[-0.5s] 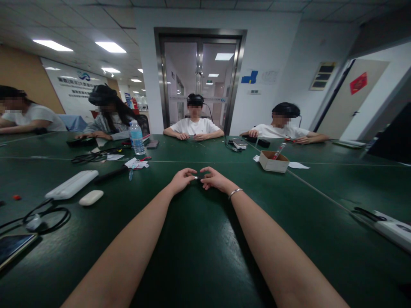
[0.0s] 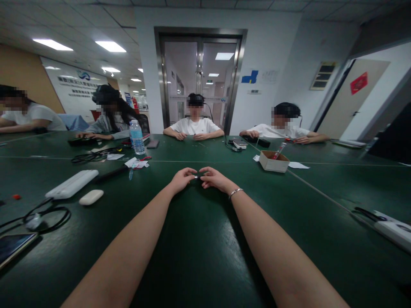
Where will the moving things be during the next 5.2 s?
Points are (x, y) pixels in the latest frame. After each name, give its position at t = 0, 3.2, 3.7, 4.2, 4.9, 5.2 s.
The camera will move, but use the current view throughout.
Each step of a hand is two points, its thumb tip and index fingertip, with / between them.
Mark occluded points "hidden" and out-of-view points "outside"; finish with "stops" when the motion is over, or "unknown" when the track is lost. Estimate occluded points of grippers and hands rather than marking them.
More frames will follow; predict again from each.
right hand: (201, 177)/(200, 173) (191, 178)/(189, 176) (192, 179)/(189, 176) (191, 180)/(190, 177) (193, 179)/(194, 177) (198, 175)/(196, 171)

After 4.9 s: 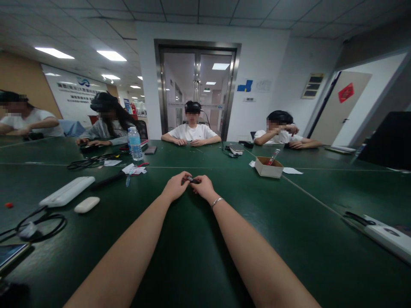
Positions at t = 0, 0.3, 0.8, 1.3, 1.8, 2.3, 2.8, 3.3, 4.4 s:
left hand: (189, 181)/(192, 178) (187, 181)/(189, 179) (187, 177)/(187, 183) (187, 177)/(187, 184) (187, 175)/(187, 185) (187, 174)/(187, 186) (187, 175)/(187, 185) (189, 178)/(188, 182) (190, 181)/(188, 180)
right hand: (190, 185)/(191, 183) (194, 181)/(193, 178) (197, 179)/(195, 175) (197, 180)/(195, 175) (197, 180)/(195, 175) (196, 180)/(195, 175) (197, 178)/(195, 175) (198, 177)/(196, 175) (197, 176)/(198, 178)

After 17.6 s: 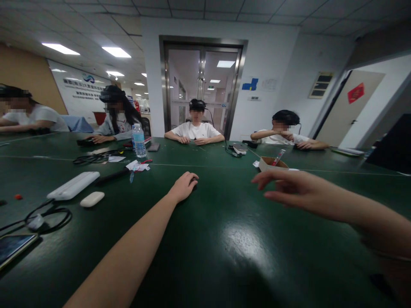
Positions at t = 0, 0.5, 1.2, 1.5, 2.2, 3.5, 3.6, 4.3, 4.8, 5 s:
left hand: (196, 181)/(198, 180) (191, 175)/(190, 172) (192, 175)/(192, 177) (194, 177)/(193, 179) (195, 178)/(193, 178) (195, 179)/(194, 176) (195, 178)/(194, 176) (195, 179)/(193, 180) stops
right hand: (252, 196)/(243, 187) (196, 177)/(194, 179) (200, 181)/(198, 176) (200, 181)/(198, 176) (198, 179)/(198, 177) (199, 177)/(199, 179) (199, 177)/(199, 179) (197, 181)/(199, 178) stops

